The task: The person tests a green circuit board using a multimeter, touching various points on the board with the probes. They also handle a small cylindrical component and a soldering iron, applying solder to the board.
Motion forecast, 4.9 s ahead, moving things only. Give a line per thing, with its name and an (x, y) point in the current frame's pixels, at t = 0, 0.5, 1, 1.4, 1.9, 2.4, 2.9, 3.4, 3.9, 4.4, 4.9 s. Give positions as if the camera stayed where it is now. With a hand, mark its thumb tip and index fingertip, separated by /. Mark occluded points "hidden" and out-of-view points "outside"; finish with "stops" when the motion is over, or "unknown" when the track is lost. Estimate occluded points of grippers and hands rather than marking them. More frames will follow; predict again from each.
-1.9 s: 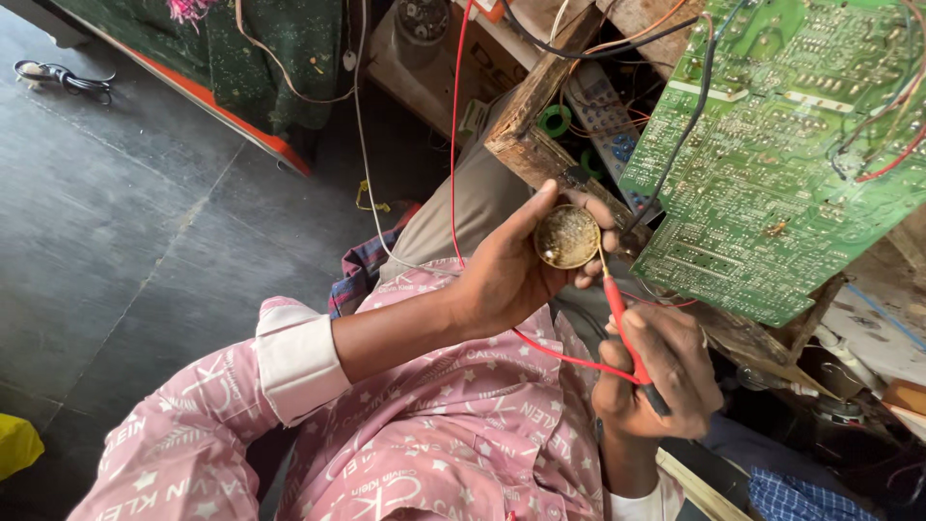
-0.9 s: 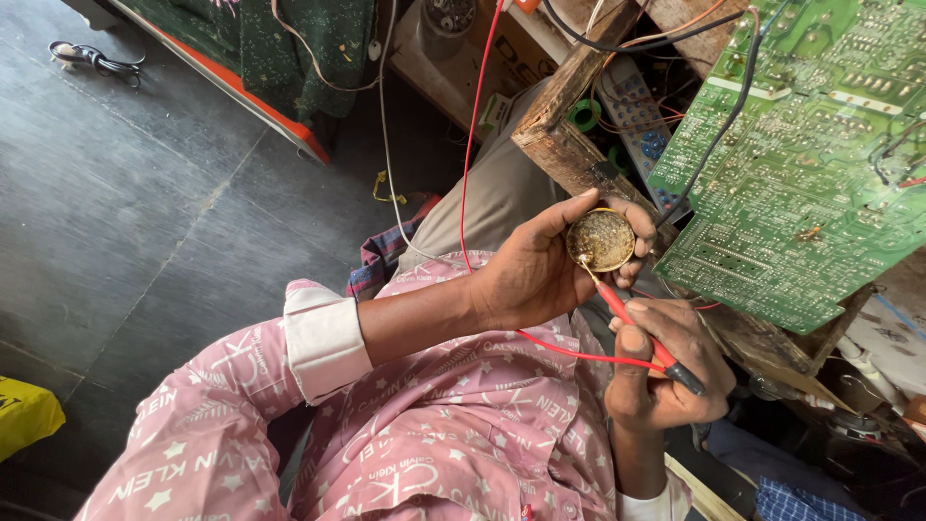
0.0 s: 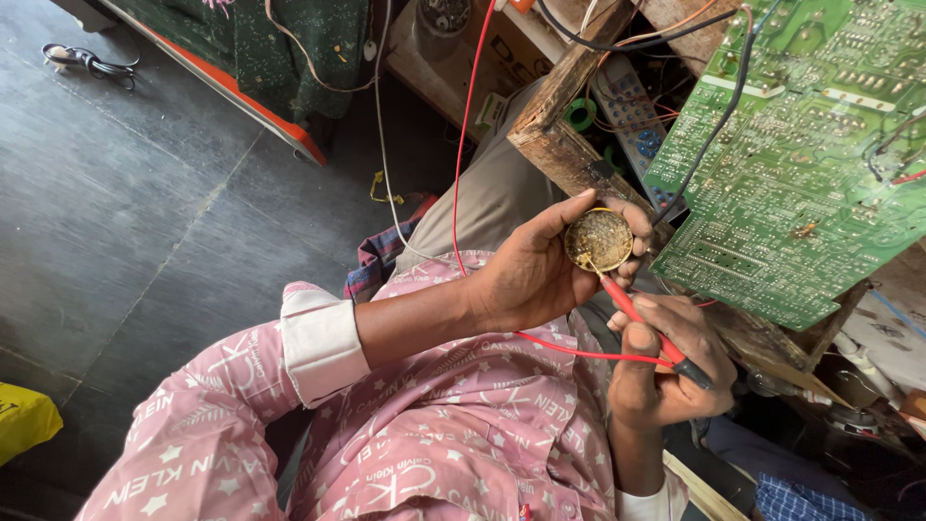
small round flux tin: (598, 240) (608, 224) (602, 210) stops
red soldering iron with red lead: (647, 329) (792, 289) (804, 240) (800, 236) (778, 231) (781, 232) (786, 233) (792, 238) (791, 238) (794, 232) (799, 231)
left hand: (586, 188)/(630, 232) (595, 170)/(647, 202) (614, 158)/(643, 153) (616, 155)/(644, 163) stops
right hand: (639, 325)/(650, 300) (749, 328)/(808, 288) (802, 251)/(827, 238) (794, 243)/(815, 228) (774, 245)/(797, 228) (786, 244)/(797, 230) (788, 247)/(800, 232) (799, 249)/(807, 233) (813, 255)/(817, 240) (832, 245)/(829, 232) (836, 241)/(839, 230)

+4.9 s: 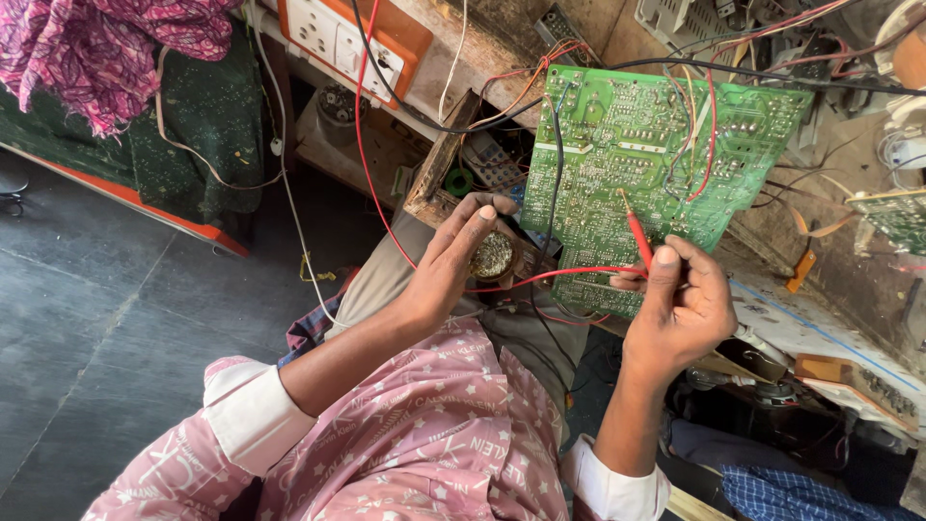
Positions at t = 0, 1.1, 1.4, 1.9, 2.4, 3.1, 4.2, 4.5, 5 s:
red soldering iron with red lead: (644, 246) (650, 248) (652, 249) (650, 247) (650, 246) (673, 255) (652, 249) stops
right hand: (668, 249)/(670, 240) (653, 252)/(668, 251) (654, 250)/(667, 248) (655, 247)/(665, 247) (656, 249)/(666, 247) (674, 257)/(692, 243) (653, 251)/(666, 249) stops

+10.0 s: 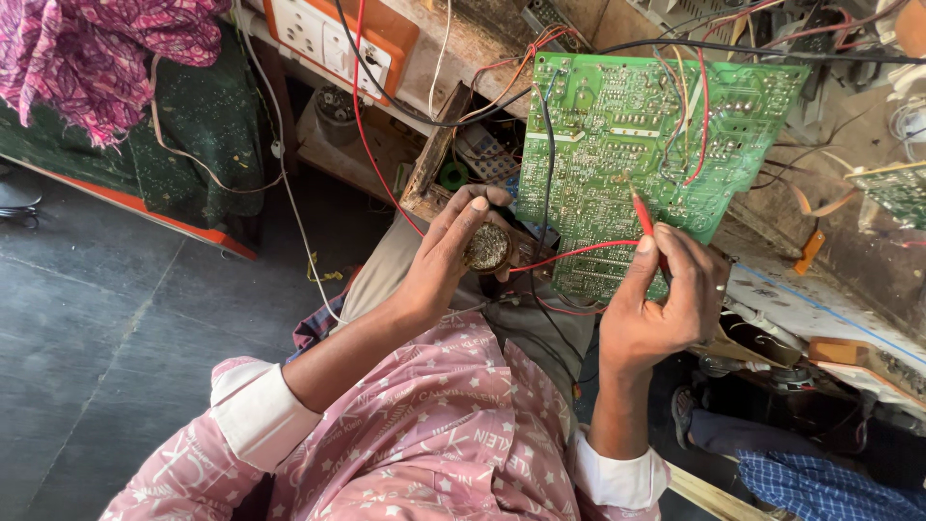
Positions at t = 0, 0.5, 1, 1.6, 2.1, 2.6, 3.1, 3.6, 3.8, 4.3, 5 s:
small round flux tin: (486, 246) (484, 247) (482, 248) (481, 253) (486, 276) (501, 298) (437, 280) (361, 208) (378, 208) (419, 257) (512, 299)
red soldering iron with red lead: (650, 232) (637, 237) (631, 237) (656, 267) (653, 289) (644, 290) (654, 300) (651, 301) (653, 301) (669, 299) (669, 298)
black cable: (551, 168) (551, 168) (551, 168) (551, 168) (551, 168) (551, 168) (501, 181) (412, 151) (425, 145) (546, 183) (546, 183)
left hand: (477, 202)/(505, 201) (478, 200)/(504, 202) (474, 203)/(498, 201) (471, 209)/(496, 208) (488, 229)/(520, 233) (517, 257)/(545, 245) (449, 233)/(459, 241) (367, 154)/(384, 170) (377, 155)/(396, 172) (411, 214)/(427, 219) (528, 283)/(545, 232)
right hand: (651, 234)/(659, 228) (643, 244)/(654, 235) (634, 240)/(645, 232) (663, 276)/(673, 265) (665, 300)/(671, 285) (653, 299)/(662, 283) (652, 299)/(662, 284) (650, 300)/(657, 285) (652, 300)/(659, 286) (665, 299)/(679, 289) (666, 302)/(682, 296)

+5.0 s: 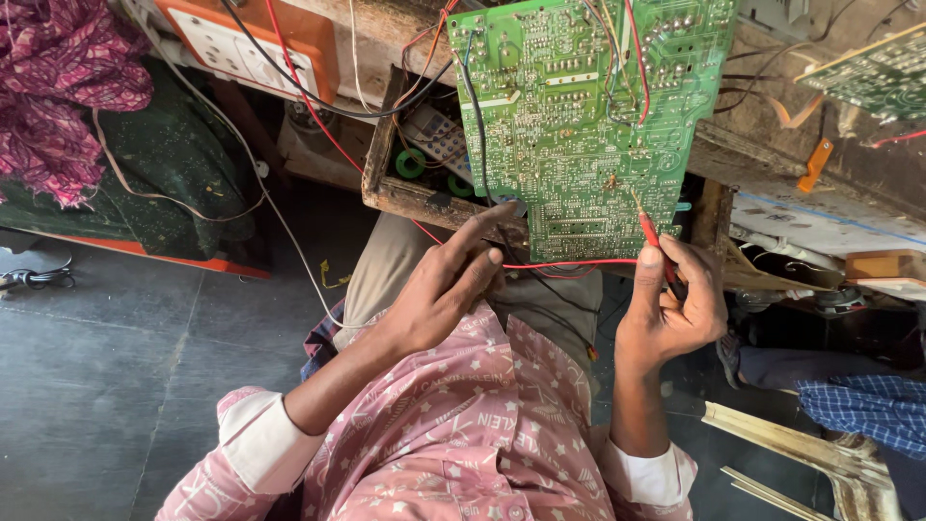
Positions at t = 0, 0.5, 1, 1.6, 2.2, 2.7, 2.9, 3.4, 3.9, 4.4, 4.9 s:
small round flux tin: (485, 275) (453, 275) stops
red soldering iron with red lead: (654, 243) (654, 241) (617, 225) (598, 209) (588, 209) (569, 212) (565, 210) (564, 205) (560, 211) (603, 214) (637, 228)
black cable: (482, 145) (434, 151) (447, 150) stops
left hand: (495, 256)/(508, 200) (456, 239)/(440, 173) (464, 232)/(472, 174) stops
right hand: (650, 248)/(668, 238) (642, 247)/(665, 239) (615, 224)/(628, 216) (597, 213)/(611, 202) (587, 213)/(599, 204) (569, 214)/(579, 205) (565, 215)/(573, 205) (562, 211)/(571, 202) (559, 216)/(569, 207) (600, 222)/(617, 211) (628, 239)/(652, 222)

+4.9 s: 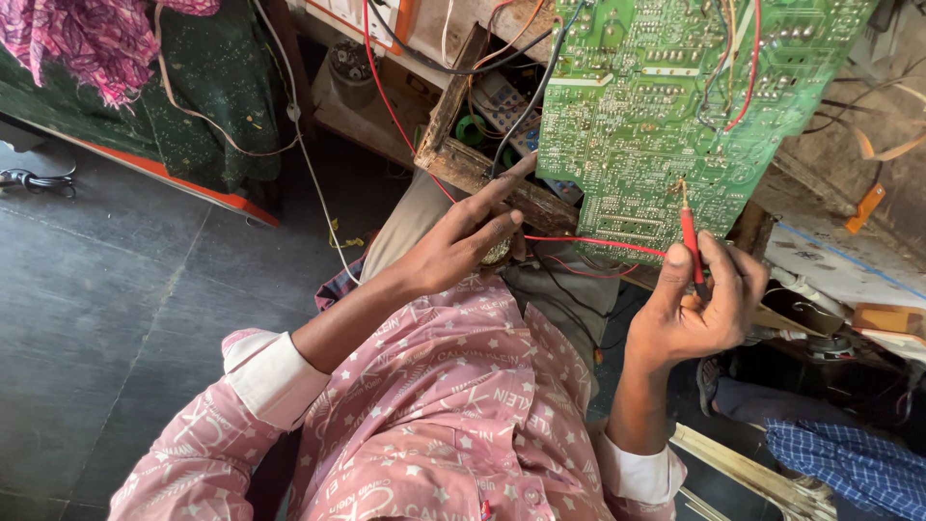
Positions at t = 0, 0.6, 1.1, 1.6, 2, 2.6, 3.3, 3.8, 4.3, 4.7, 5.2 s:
red soldering iron with red lead: (690, 237) (714, 243) (688, 241) (676, 192) (670, 179) (665, 174) (667, 176) (666, 176) (673, 181) stops
right hand: (680, 246)/(705, 234) (699, 254)/(723, 236) (683, 244)/(700, 229) (669, 203)/(682, 190) (668, 191)/(676, 174) (666, 189)/(675, 171) (665, 189)/(675, 172) (661, 191)/(672, 172) (665, 191)/(679, 174) stops

